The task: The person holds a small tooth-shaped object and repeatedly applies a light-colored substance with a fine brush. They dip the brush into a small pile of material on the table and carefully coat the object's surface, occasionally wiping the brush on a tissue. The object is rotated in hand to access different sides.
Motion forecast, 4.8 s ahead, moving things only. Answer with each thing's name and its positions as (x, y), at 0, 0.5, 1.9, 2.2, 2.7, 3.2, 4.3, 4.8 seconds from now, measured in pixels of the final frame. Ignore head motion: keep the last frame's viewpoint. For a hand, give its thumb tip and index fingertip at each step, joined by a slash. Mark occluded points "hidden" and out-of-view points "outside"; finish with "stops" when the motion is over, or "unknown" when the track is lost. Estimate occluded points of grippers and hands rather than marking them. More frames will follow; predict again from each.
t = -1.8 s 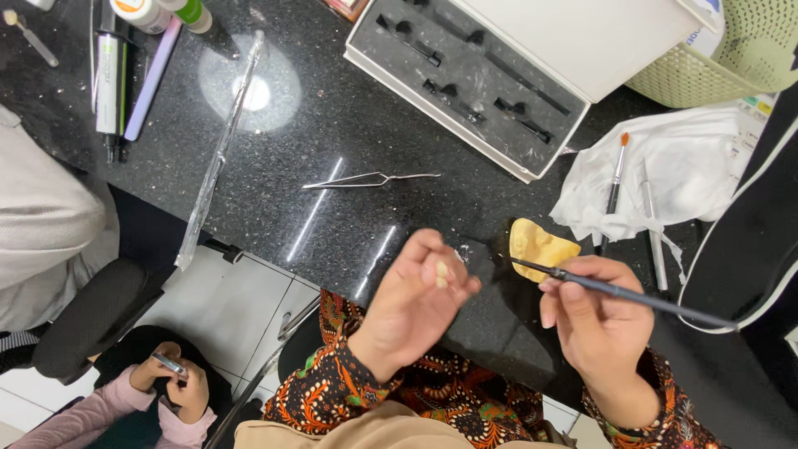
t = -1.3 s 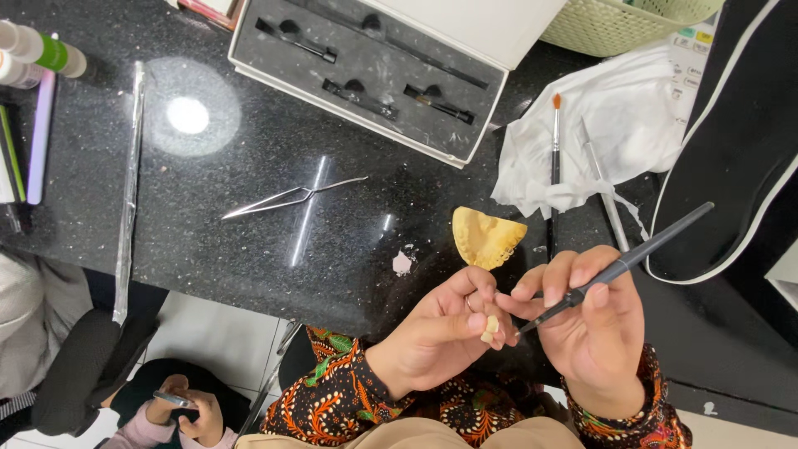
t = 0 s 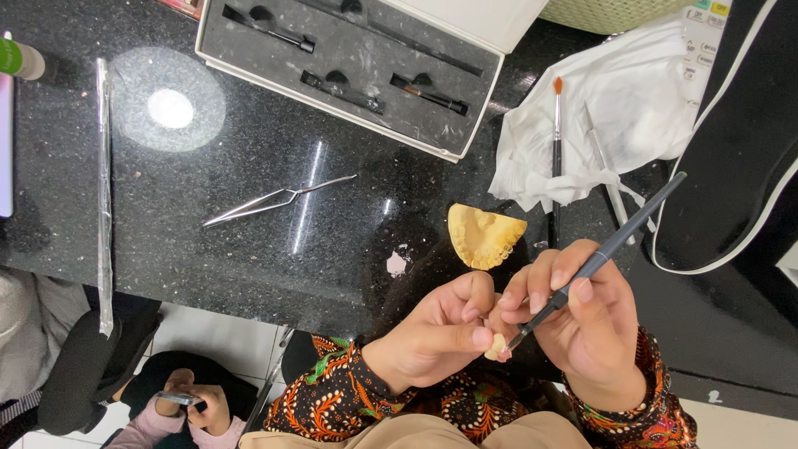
small ivory dental crown piece: (496, 347) (496, 349) (484, 306) (485, 305) (488, 318) (472, 336) (341, 302) (341, 304)
fine brush with long dark gray handle: (597, 261) (597, 257) (650, 384) (595, 369) (652, 382) (659, 343) (495, 355) (503, 351)
left hand: (486, 336)/(467, 316) (485, 336)/(466, 317) (470, 301)/(488, 292) (472, 299)/(487, 289) (477, 311)/(486, 305) (462, 331)/(470, 331) (334, 302)/(338, 292) (337, 301)/(339, 294)
right hand: (585, 279)/(556, 282) (585, 276)/(556, 281) (623, 375)/(641, 344) (549, 346)/(558, 335) (635, 378)/(667, 352) (612, 340)/(600, 308) (455, 311)/(445, 301) (455, 309)/(447, 299)

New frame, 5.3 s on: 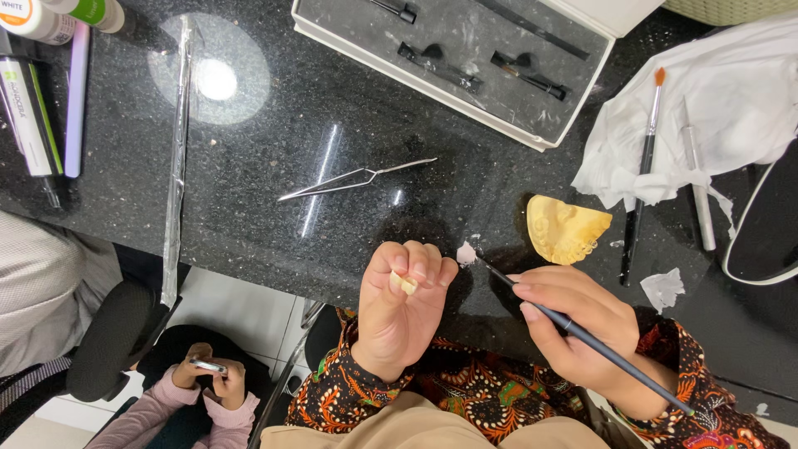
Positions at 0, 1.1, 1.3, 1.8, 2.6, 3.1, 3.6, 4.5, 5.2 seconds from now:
small ivory dental crown piece: (404, 284) (421, 306) (493, 363) (548, 376) (625, 347) (640, 418) outside outside (618, 388)
fine brush with long dark gray handle: (583, 335) (595, 350) (566, 351) (555, 360) (606, 330) (610, 373) (623, 419) (609, 417) (588, 375)
silver scalpel knife: (697, 177) (697, 177) (697, 177) (697, 177) (685, 145) (773, 133) (736, 333) (734, 336) (711, 364)
left hand: (401, 279)/(400, 275) (417, 304)/(421, 298) (483, 350)/(484, 349) (546, 367)/(546, 362) (613, 339)/(625, 337) (632, 412)/(623, 406) outside outside (610, 383)/(603, 375)
right hand: (526, 298)/(527, 285) (540, 304)/(555, 295) (539, 331)/(557, 316) (535, 318)/(546, 281) (684, 159)/(702, 159) (769, 148)/(793, 138) (766, 340)/outside (763, 339)/outside (718, 361)/(767, 352)

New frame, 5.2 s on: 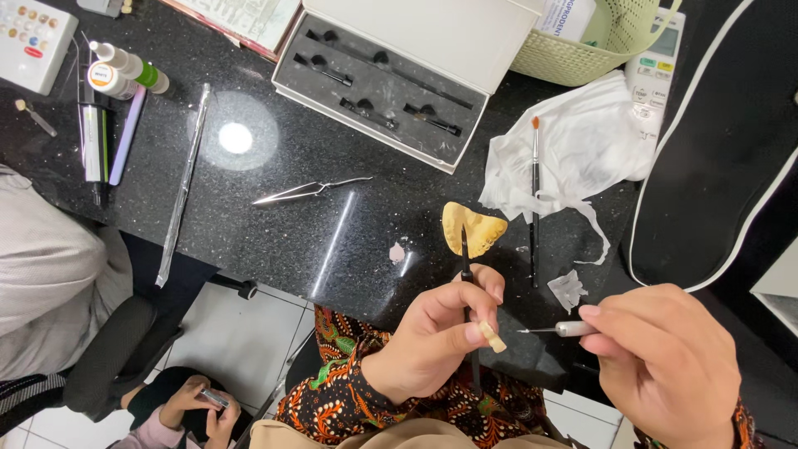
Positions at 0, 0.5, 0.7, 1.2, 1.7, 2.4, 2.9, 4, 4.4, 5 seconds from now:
fine brush with long dark gray handle: (471, 327) (487, 346) (483, 344) (484, 342) (486, 339) (477, 324) (476, 321) stops
silver scalpel knife: (576, 328) (560, 334) (553, 336) (550, 339) (562, 346) (520, 327) (519, 324) stops
right hand: (577, 322)/(598, 306) (562, 327)/(567, 313) (555, 329)/(560, 311) (554, 328)/(557, 315) (560, 329)/(576, 323) (515, 321)/(524, 310) (516, 321)/(524, 304) stops

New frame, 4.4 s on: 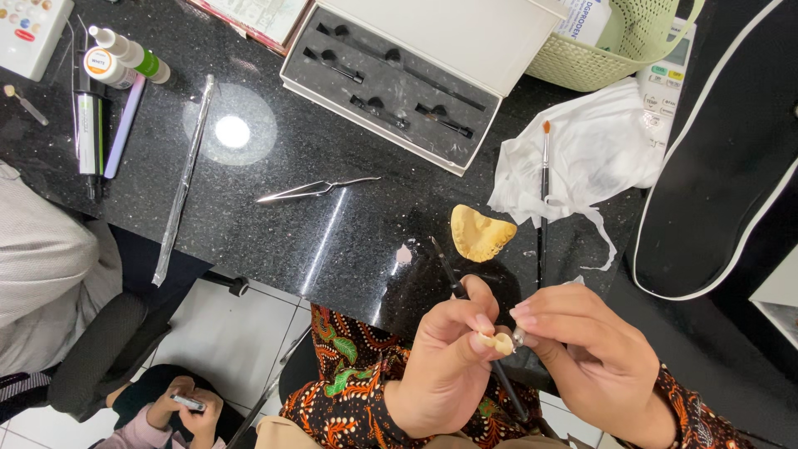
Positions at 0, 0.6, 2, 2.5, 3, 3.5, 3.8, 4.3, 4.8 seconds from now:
small ivory dental crown piece: (499, 342) (499, 340) (492, 393) (524, 407) (505, 276) (499, 292) stops
fine brush with long dark gray handle: (480, 332) (481, 332) (468, 348) (596, 297) (654, 306) (652, 288) (648, 284) (656, 282) (661, 282)
silver scalpel knife: (520, 334) (521, 334) (595, 211) stops
left hand: (484, 339)/(482, 333) (488, 338)/(484, 331) (480, 382)/(484, 378) (504, 393)/(515, 389) (495, 269)/(504, 270) (487, 282)/(497, 278) stops
right hand: (519, 332)/(528, 316) (521, 333)/(531, 317) (526, 310)/(506, 295) (610, 246)/(612, 242) (638, 326)/(611, 308) (619, 317)/(582, 299) (609, 310)/(575, 295) (606, 307)/(575, 296) (611, 304)/(577, 295)

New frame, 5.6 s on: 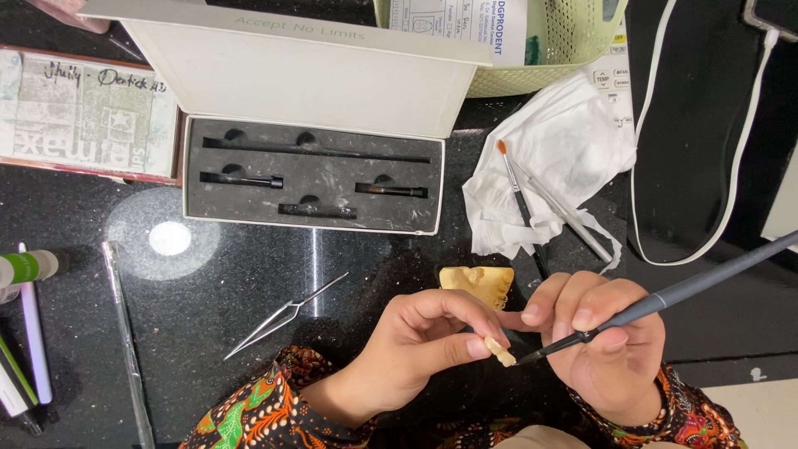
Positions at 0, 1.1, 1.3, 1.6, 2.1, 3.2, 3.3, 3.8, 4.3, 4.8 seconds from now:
fine brush with long dark gray handle: (661, 299) (669, 304) (668, 301) (648, 289) (582, 272) (661, 318) (663, 348) (632, 381) (586, 392) (590, 400)
left hand: (482, 346)/(488, 338) (486, 350)/(490, 341) (485, 350)/(489, 341) (487, 350)/(491, 341) (491, 352)/(492, 344) (481, 352)/(482, 339) (480, 348)/(481, 335) (487, 361)/(478, 349) (479, 350)/(469, 343) (478, 355)/(467, 346)
right hand: (615, 338)/(579, 322) (627, 342)/(586, 327) (633, 343)/(591, 322) (627, 331)/(581, 320) (588, 296)/(549, 307) (631, 347)/(595, 326) (623, 362)/(603, 334) (584, 369)/(586, 339) (556, 378)/(574, 364) (551, 377)/(567, 365)

